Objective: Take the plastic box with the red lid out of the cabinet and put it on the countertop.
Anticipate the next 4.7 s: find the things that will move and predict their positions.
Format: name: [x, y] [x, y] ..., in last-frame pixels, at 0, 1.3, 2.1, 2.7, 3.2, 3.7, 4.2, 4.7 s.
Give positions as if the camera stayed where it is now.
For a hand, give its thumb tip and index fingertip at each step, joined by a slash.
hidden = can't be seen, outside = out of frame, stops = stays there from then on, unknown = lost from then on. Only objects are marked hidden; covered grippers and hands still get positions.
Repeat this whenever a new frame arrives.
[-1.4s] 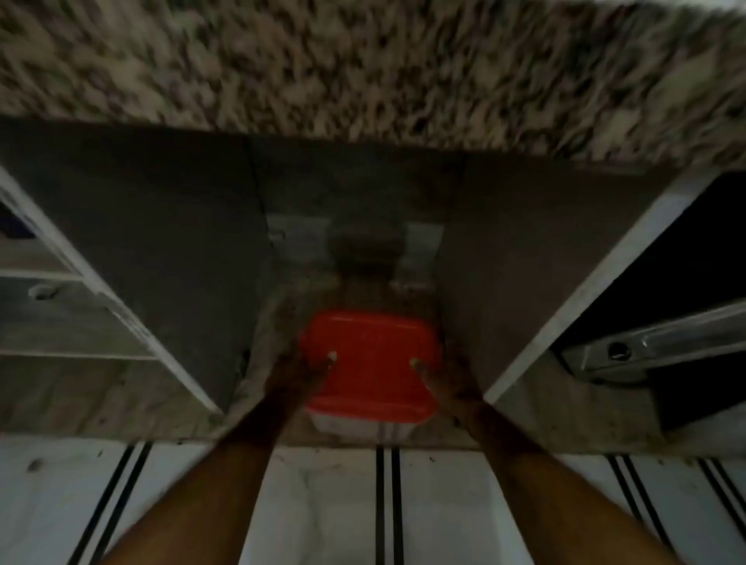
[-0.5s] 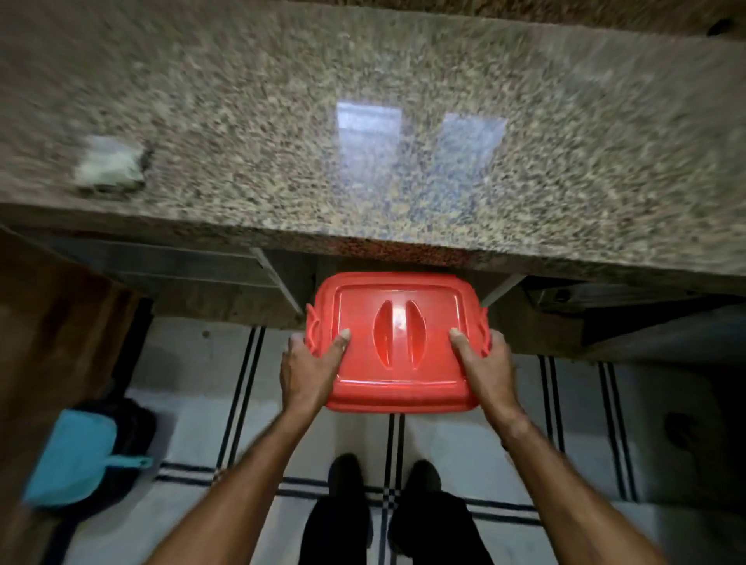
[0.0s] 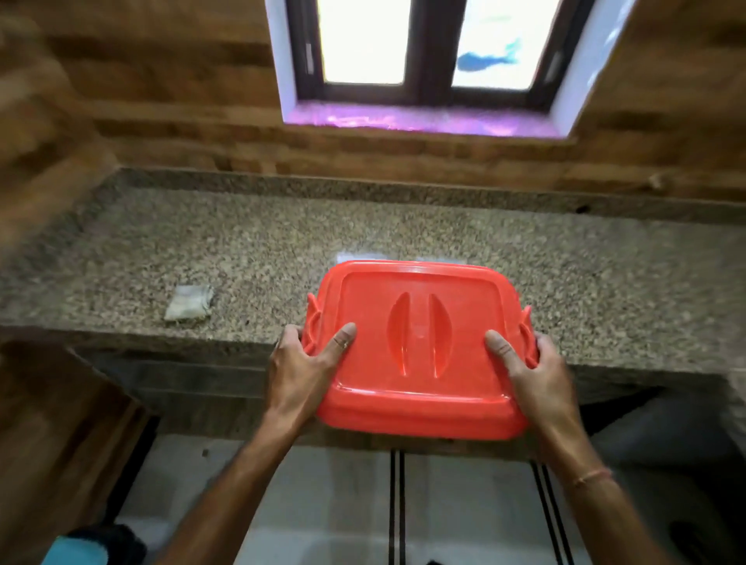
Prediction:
translucent plastic box: hidden [484, 277] [474, 270] [451, 230] stops
red plastic lid: [420, 344] [492, 213] [485, 209] [488, 206] [493, 186] [604, 178] [612, 243] [590, 274]
left hand: [353, 328]/[321, 338] [427, 185]/[432, 218] [449, 186]/[430, 190] [452, 180]/[426, 183] [457, 162]/[423, 159] [567, 143]/[531, 148] [557, 202]/[531, 180] [566, 202]/[544, 175]
right hand: [489, 334]/[506, 337] [541, 196]/[547, 210] [549, 188]/[538, 215] [553, 175]/[541, 201] [551, 163]/[556, 177] [651, 181]/[653, 174] [660, 235]/[654, 236] [624, 263]/[635, 265]

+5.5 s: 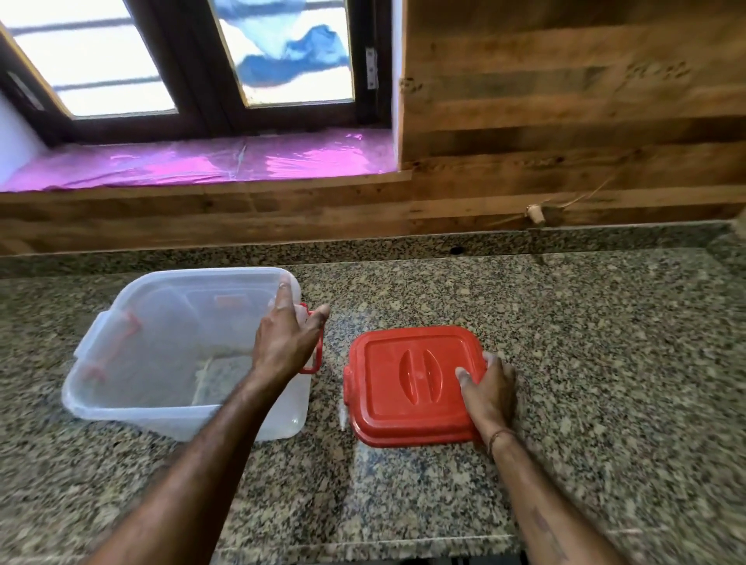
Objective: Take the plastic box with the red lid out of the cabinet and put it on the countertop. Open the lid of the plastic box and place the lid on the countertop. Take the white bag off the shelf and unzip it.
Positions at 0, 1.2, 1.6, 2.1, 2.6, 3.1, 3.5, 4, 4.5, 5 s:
red plastic lid: [417, 383] hidden hidden hidden hidden hidden hidden hidden [221, 446] [221, 446]
left hand: [327, 303]/[283, 270] outside unknown
right hand: [459, 369]/[483, 356] outside outside unknown

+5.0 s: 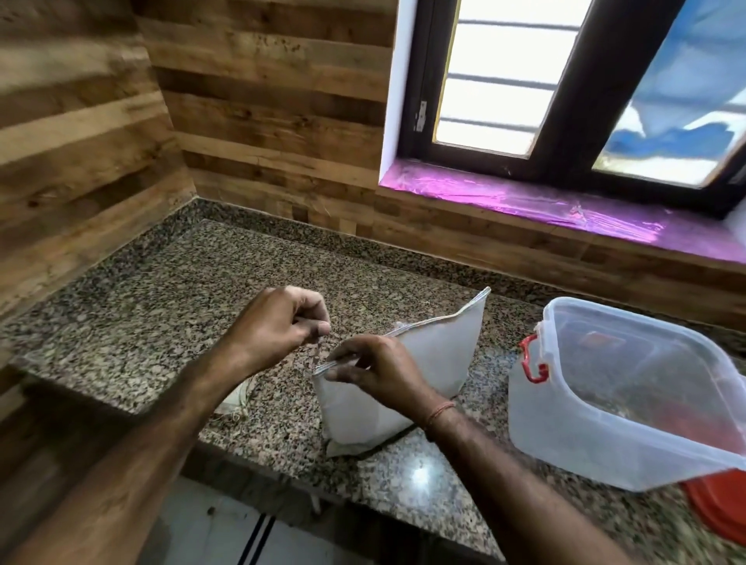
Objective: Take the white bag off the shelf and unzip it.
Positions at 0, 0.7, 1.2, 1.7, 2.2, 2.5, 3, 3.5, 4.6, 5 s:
white zip bag: [408, 373] [402, 376] [397, 388] [402, 383] [402, 381] [394, 379] [391, 381] [396, 380] [400, 391] [396, 398]
left hand: [329, 332]/[326, 333] [326, 382]/[308, 392] [384, 365]/[366, 328] [404, 345]/[381, 333] [393, 359]/[381, 354] [353, 377]/[325, 357] [320, 387]/[326, 390] [336, 388]/[329, 371] [378, 398]/[355, 372] [348, 402]/[352, 410]
right hand: [324, 375]/[333, 363] [327, 352]/[344, 364] [411, 318]/[421, 327] [448, 297]/[453, 305] [485, 279]/[492, 284] [485, 278]/[482, 284] [480, 283]/[480, 287] [478, 282]/[477, 294] [465, 324]/[469, 327] [452, 333]/[474, 340]

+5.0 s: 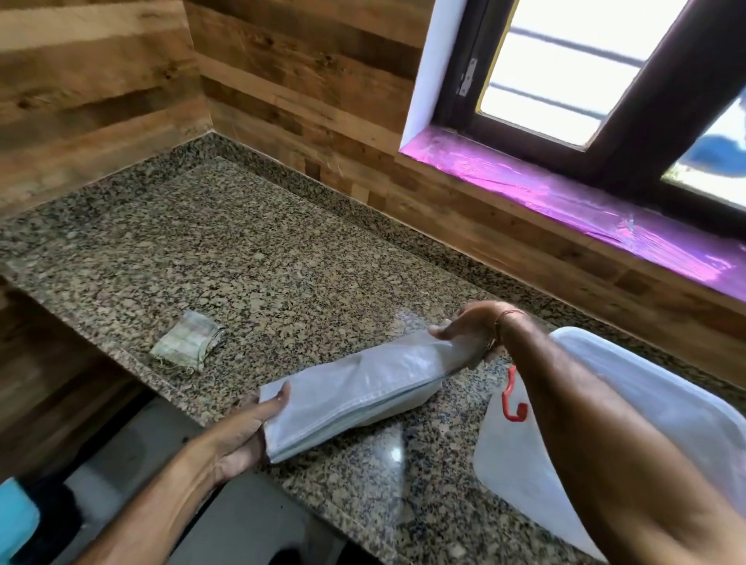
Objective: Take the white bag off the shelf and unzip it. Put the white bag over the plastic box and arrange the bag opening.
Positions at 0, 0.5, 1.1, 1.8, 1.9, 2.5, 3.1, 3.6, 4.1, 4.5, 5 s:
white zip bag: [361, 390] [353, 399] [374, 334] [680, 372] [672, 396] [669, 411] [634, 413] [646, 406] [642, 408] [666, 411] [628, 411]
left hand: [291, 390]/[301, 396] [303, 380]/[318, 394] [325, 326]/[328, 324] [645, 319]/[641, 330] [645, 347]/[630, 355] [684, 364]/[577, 323] [585, 336]/[559, 325] [615, 325]/[600, 317] [578, 339]/[558, 323] [712, 508]/[684, 456] [600, 377]/[568, 334]

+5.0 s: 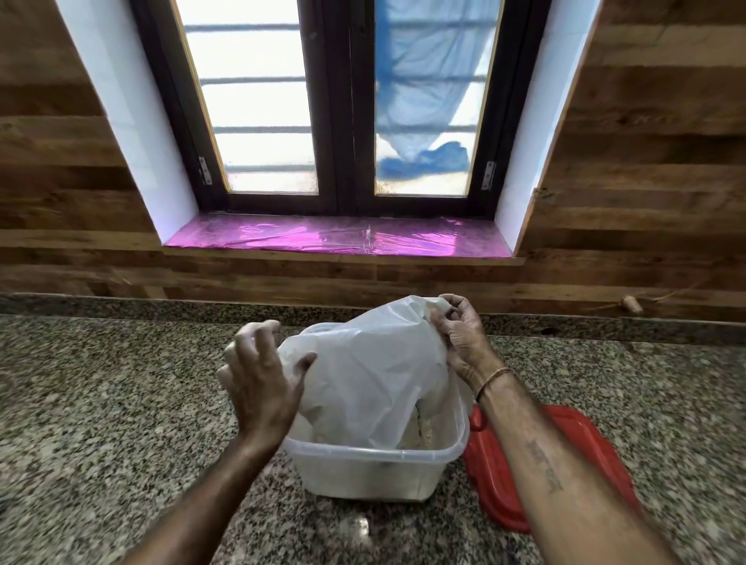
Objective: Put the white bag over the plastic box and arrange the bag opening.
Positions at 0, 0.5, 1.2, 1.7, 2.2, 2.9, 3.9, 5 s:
white zip bag: [367, 373] [358, 363] [359, 363] [362, 355] [361, 361] [362, 359] [369, 368] [360, 361]
left hand: [313, 359]/[278, 338] [275, 324]/[265, 334] [270, 331]/[275, 332] [326, 294]/[318, 296] [392, 272]/[386, 278] [421, 254]/[414, 258] [401, 275]/[400, 280] [338, 322]/[320, 323]
right hand: [425, 314]/[440, 299] [427, 299]/[429, 287] [437, 303]/[442, 301] [431, 278]/[436, 274] [426, 311]/[426, 307] [418, 319]/[431, 324] [406, 275]/[416, 279] [410, 288]/[415, 293]

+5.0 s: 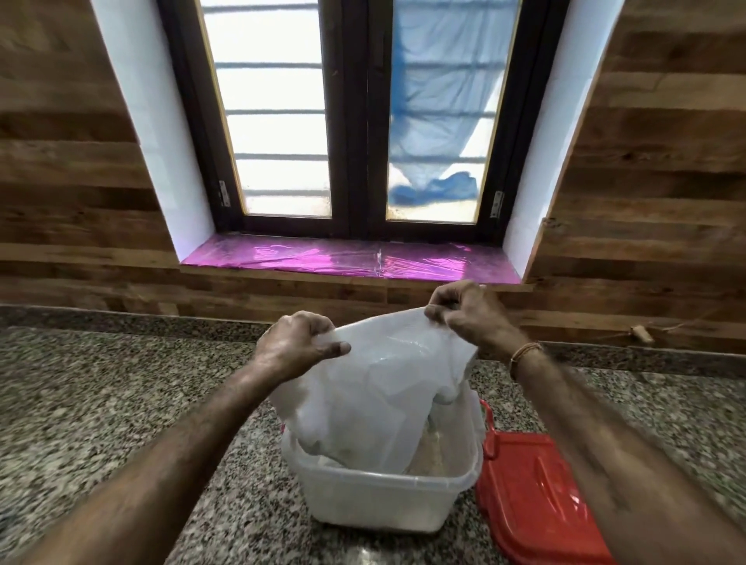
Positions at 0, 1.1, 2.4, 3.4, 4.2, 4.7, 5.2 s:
white zip bag: [373, 384] [378, 361] [387, 374] [378, 364] [377, 353] stops
left hand: [353, 345]/[335, 345] [329, 331]/[309, 315] [344, 337]/[326, 296] [310, 326]/[311, 321] [300, 328]/[296, 317] [300, 330]/[300, 322] [310, 386]/[304, 371]
right hand: [423, 313]/[428, 318] [388, 292]/[403, 298] [362, 291]/[380, 299] [486, 345]/[476, 331] [472, 311]/[474, 319] [458, 356]/[455, 346] [458, 362]/[459, 353]

